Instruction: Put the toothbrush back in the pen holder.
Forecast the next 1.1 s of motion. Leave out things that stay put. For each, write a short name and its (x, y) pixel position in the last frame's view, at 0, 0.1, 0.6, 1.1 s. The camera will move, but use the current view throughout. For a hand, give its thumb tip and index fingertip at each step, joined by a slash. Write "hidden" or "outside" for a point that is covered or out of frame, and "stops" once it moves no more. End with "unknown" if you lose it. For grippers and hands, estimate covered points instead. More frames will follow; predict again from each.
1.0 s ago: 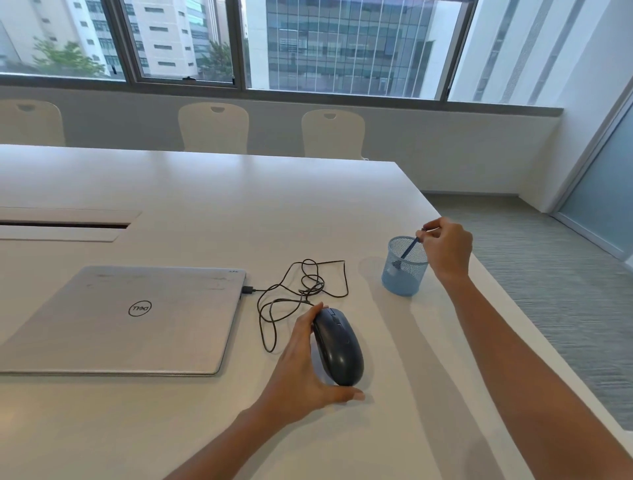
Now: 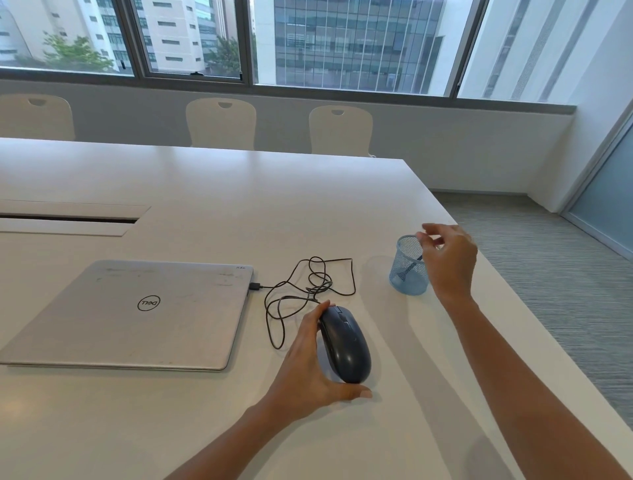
right hand: (423, 234)/(424, 228) (385, 266)/(385, 270) (347, 321)/(346, 328) (357, 329)/(352, 341)

